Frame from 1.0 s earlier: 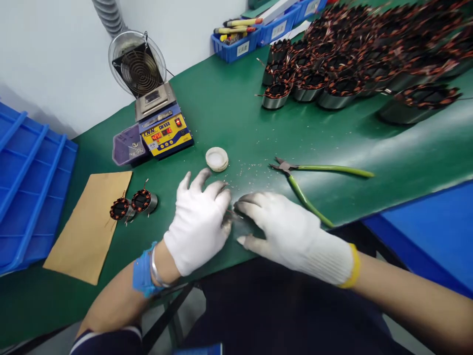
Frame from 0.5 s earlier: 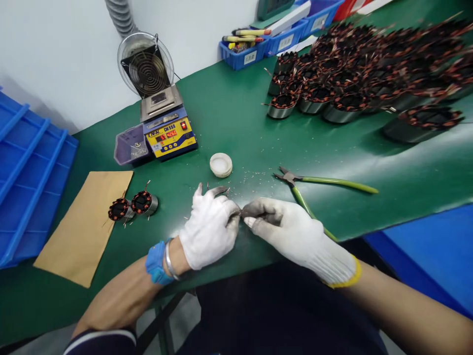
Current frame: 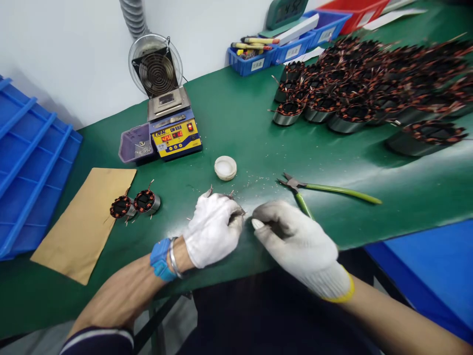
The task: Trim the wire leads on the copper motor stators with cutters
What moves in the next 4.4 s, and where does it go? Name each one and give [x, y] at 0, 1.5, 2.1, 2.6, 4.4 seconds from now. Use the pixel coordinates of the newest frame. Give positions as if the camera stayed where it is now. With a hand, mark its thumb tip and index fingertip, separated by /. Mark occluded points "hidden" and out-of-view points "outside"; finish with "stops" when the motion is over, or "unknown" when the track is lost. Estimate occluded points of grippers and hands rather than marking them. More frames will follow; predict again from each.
green-handled wire cutters: [305, 188] [305, 188] [305, 188] [305, 188] [278, 253]
copper-wound motor stator: [234, 217] [238, 225] [239, 227] [239, 228] [234, 217]
left hand: [237, 214]/[240, 219] [243, 221]/[243, 226] [242, 222]/[243, 229] [242, 223]/[243, 229] [233, 215]/[238, 218]
right hand: [254, 220]/[250, 219] [252, 222]/[249, 223] [256, 224]/[247, 222] [259, 226]/[253, 228] [282, 275]/[254, 225]

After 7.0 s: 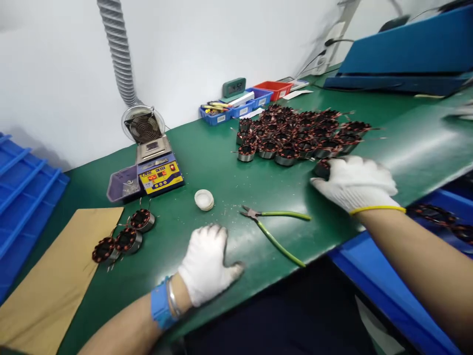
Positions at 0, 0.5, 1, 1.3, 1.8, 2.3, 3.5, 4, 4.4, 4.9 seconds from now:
copper-wound motor stator: [324, 170] [278, 204] [221, 247] [213, 250] [213, 241] [209, 248] [213, 244] stops
left hand: [237, 259]/[223, 228] [243, 254]/[226, 223] [231, 244]/[217, 254] [207, 239]/[209, 233] [214, 233]/[206, 216] [217, 256]/[217, 219] [220, 245]/[224, 249] [218, 245]/[221, 250] stops

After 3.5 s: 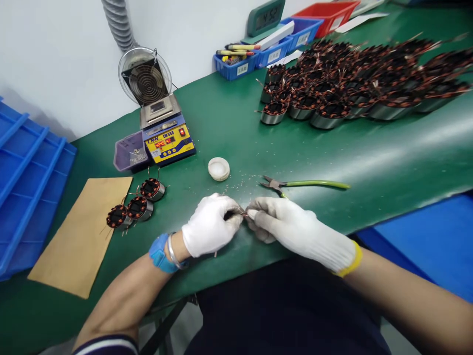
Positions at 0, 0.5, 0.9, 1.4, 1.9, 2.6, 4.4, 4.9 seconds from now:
copper-wound motor stator: [231, 215] [231, 216] [230, 218] [230, 218] [231, 214] [232, 215] hidden [262, 279]
right hand: [243, 215]/[251, 222] [241, 221]/[246, 219] [230, 214]/[247, 227] [234, 224]/[246, 229] [253, 214]/[253, 218] [242, 221]/[252, 231] unknown

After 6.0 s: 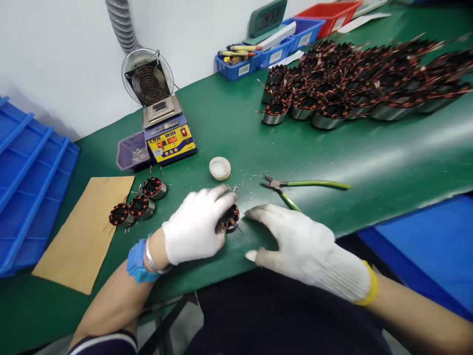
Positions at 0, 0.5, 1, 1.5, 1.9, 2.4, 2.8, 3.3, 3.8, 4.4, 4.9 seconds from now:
copper-wound motor stator: [228, 218] [244, 232] [246, 223] [246, 224] [247, 225] [247, 226] [247, 227] [247, 226] [247, 227] [232, 221] [245, 228]
left hand: [220, 224]/[234, 199] [247, 230]/[253, 226] [246, 218]/[249, 220] [246, 216]/[248, 221] [247, 217]/[250, 222] [248, 218]/[249, 222] [248, 218]/[250, 223] [247, 218]/[250, 223] [248, 219]/[250, 223] [233, 227]/[238, 200] [247, 224]/[255, 223]
right hand: [248, 245]/[246, 217] [262, 224]/[259, 228] [260, 218]/[256, 220] [262, 219]/[255, 219] [268, 221]/[256, 218] [264, 222]/[256, 220] [263, 223]/[258, 221] [265, 223]/[257, 223] [269, 222]/[256, 221] [253, 243]/[248, 233] [260, 228]/[257, 231]

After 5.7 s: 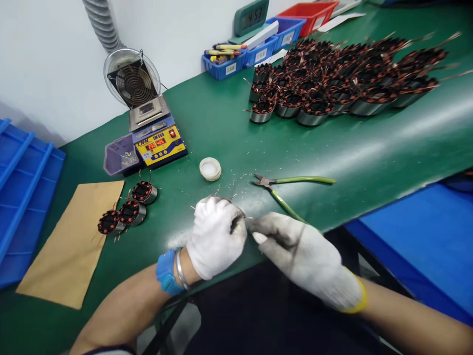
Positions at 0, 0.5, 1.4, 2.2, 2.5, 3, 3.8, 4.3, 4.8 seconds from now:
copper-wound motor stator: [235, 224] [234, 223] [234, 225] [236, 227] [237, 229] [236, 229] [237, 230] [224, 222] [228, 229]
left hand: [237, 217]/[240, 223] [236, 217]/[239, 223] [236, 216]/[238, 224] [237, 219]/[239, 225] [238, 221]/[240, 227] [238, 220]/[241, 227] [239, 220]/[241, 228] [225, 230]/[234, 199] [229, 233]/[238, 223]
right hand: [257, 230]/[251, 229] [253, 217]/[245, 209] [253, 221]/[245, 209] [250, 217]/[245, 224] [252, 223]/[244, 221] [254, 222]/[247, 224] [254, 223]/[244, 219] [264, 238]/[259, 226] [240, 225]/[237, 228]

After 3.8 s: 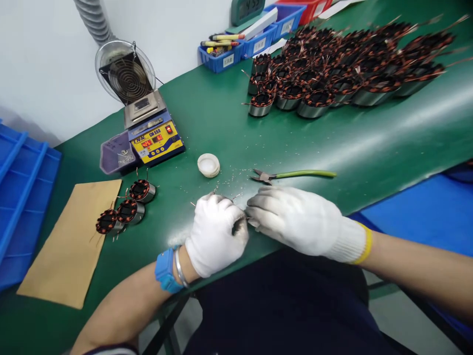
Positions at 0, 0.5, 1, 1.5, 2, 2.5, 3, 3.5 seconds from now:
copper-wound motor stator: [236, 227] [223, 220] [228, 226] [230, 219] [229, 219] [230, 217] [232, 221] [233, 222]
left hand: [238, 217]/[241, 225] [224, 227]/[233, 195] [229, 230]/[237, 220] [229, 220]/[238, 219] [229, 215]/[234, 221] [230, 214]/[234, 221] [233, 217]/[235, 225] [234, 217]/[238, 225]
right hand: [253, 220]/[243, 216] [264, 234]/[259, 222] [239, 221]/[237, 225] [249, 206]/[246, 207] [245, 213]/[245, 219] [248, 218]/[238, 216] [247, 216]/[242, 220] [248, 217]/[246, 220]

